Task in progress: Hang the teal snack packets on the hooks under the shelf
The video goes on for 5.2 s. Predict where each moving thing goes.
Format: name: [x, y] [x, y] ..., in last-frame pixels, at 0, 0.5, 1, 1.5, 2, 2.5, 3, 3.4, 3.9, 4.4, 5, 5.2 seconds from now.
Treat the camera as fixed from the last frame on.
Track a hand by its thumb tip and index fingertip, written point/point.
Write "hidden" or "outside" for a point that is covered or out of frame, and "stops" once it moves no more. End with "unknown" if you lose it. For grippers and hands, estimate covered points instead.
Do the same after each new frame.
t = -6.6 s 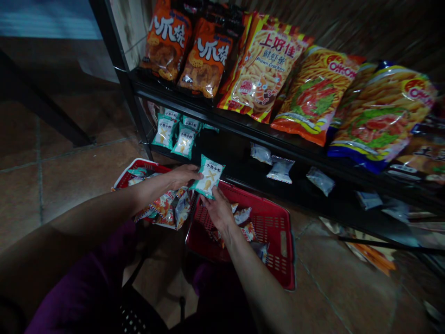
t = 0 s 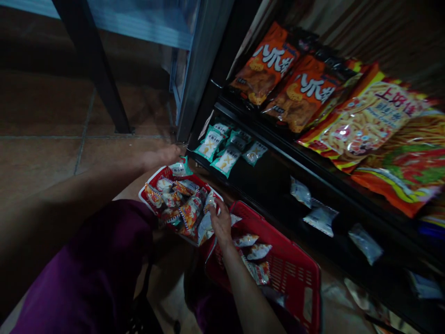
teal snack packet: [181, 169] [229, 204] [260, 209] [266, 231] [268, 243] [272, 241] [260, 239] [259, 216] [259, 206] stops
left hand: [181, 162]/[181, 163] [231, 189]/[222, 190] [266, 218]/[255, 205] [260, 239]/[259, 224] [270, 251]/[264, 233] [273, 248]/[264, 232] [276, 230]/[269, 226] [264, 202]/[260, 198] [258, 189]/[249, 189] [260, 188]/[250, 187] [266, 190]/[261, 188] [261, 187]/[257, 184]
right hand: [213, 205]/[214, 199] [251, 213]/[241, 207] [263, 223]/[262, 223] [288, 226]/[284, 220] [285, 226]/[281, 225] [289, 223]/[285, 222] [277, 221]/[273, 217] [278, 221]/[273, 212] [263, 227]/[261, 230] [264, 232]/[266, 233] [262, 233]/[263, 236] [273, 230]/[270, 228]

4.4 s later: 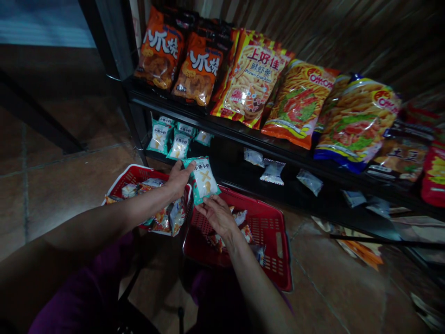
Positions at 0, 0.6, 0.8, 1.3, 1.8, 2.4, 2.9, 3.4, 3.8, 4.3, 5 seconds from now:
left hand: [196, 163]/[190, 165] [199, 163]/[197, 163] [196, 162]/[194, 161] [197, 161]/[194, 160] [196, 162]/[199, 166] [203, 177]/[202, 171] [204, 174]/[201, 169] [205, 175]/[204, 170] [205, 179]/[205, 171] [205, 178]/[204, 173] [206, 184]/[207, 170]
right hand: [204, 199]/[210, 200] [203, 201]/[208, 203] [211, 194]/[212, 194] [213, 194]/[216, 196] [211, 195]/[214, 198] [210, 196]/[214, 200] [211, 194]/[211, 198] [213, 194]/[215, 198] [215, 194]/[216, 195] stops

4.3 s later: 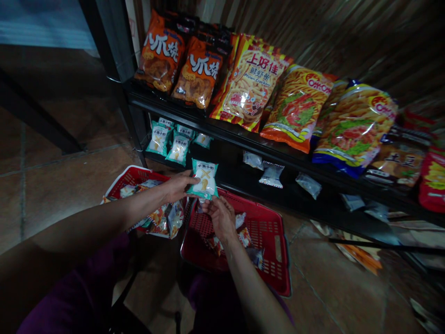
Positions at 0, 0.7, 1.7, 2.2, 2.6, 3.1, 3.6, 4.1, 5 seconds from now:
teal snack packet: [204, 179] [206, 176] [208, 178] [209, 178] [210, 179] [216, 181] [217, 182] [212, 186] [203, 186]
left hand: [203, 181]/[203, 176] [205, 187]/[206, 172] [206, 194]/[205, 173] [205, 197]/[203, 172] [207, 197]/[206, 173] [209, 190]/[212, 178] [209, 191]/[215, 179] [199, 175]/[201, 174] [199, 170]/[196, 174]
right hand: [213, 197]/[215, 200] [216, 196]/[216, 199] [211, 199]/[214, 183] [211, 199]/[217, 183] [212, 196]/[219, 184] [210, 196]/[212, 184] [214, 196]/[215, 188] [218, 197]/[215, 190] [211, 198]/[210, 189]

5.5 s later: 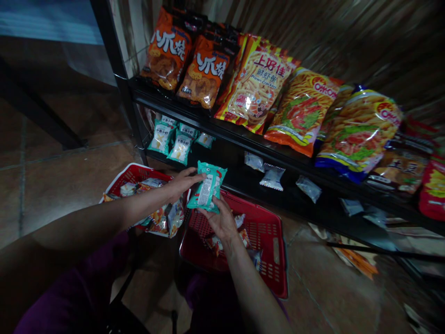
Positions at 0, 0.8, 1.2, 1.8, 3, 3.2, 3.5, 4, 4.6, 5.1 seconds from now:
teal snack packet: [207, 186] [208, 186] [207, 186] [206, 185] [208, 184] [208, 184] [209, 184] [214, 182] [220, 185] [222, 190]
left hand: [206, 175]/[205, 174] [208, 184]/[208, 177] [206, 184]/[207, 180] [205, 181]/[205, 174] [205, 180]/[206, 174] [205, 183]/[206, 173] [204, 184]/[205, 171] [206, 189]/[204, 170] [204, 195]/[204, 192] [207, 197]/[205, 199]
right hand: [212, 197]/[213, 190] [213, 196]/[213, 189] [213, 197]/[213, 191] [209, 200]/[214, 190] [210, 200]/[214, 189] [210, 200]/[215, 188] [210, 201]/[215, 187] [215, 197]/[219, 189] [222, 192]/[221, 187] [231, 188]/[226, 185]

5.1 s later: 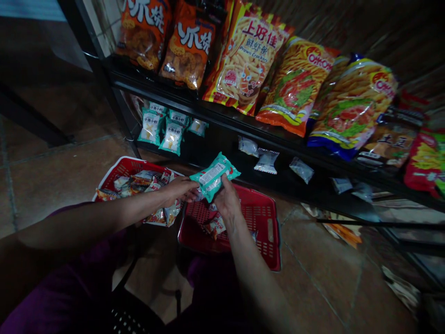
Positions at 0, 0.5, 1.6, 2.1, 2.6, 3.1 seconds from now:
teal snack packet: [215, 176] [214, 175] [203, 170] [203, 174] [202, 171] [205, 162]
left hand: [200, 184]/[199, 187] [199, 188]/[210, 179] [203, 185]/[198, 166] [199, 182]/[200, 168] [199, 175]/[196, 166] [197, 168]/[195, 157]
right hand: [224, 173]/[219, 171] [212, 177]/[214, 173] [220, 179]/[216, 168] [216, 178]/[220, 170] [207, 181]/[206, 178] [204, 171]/[205, 170]

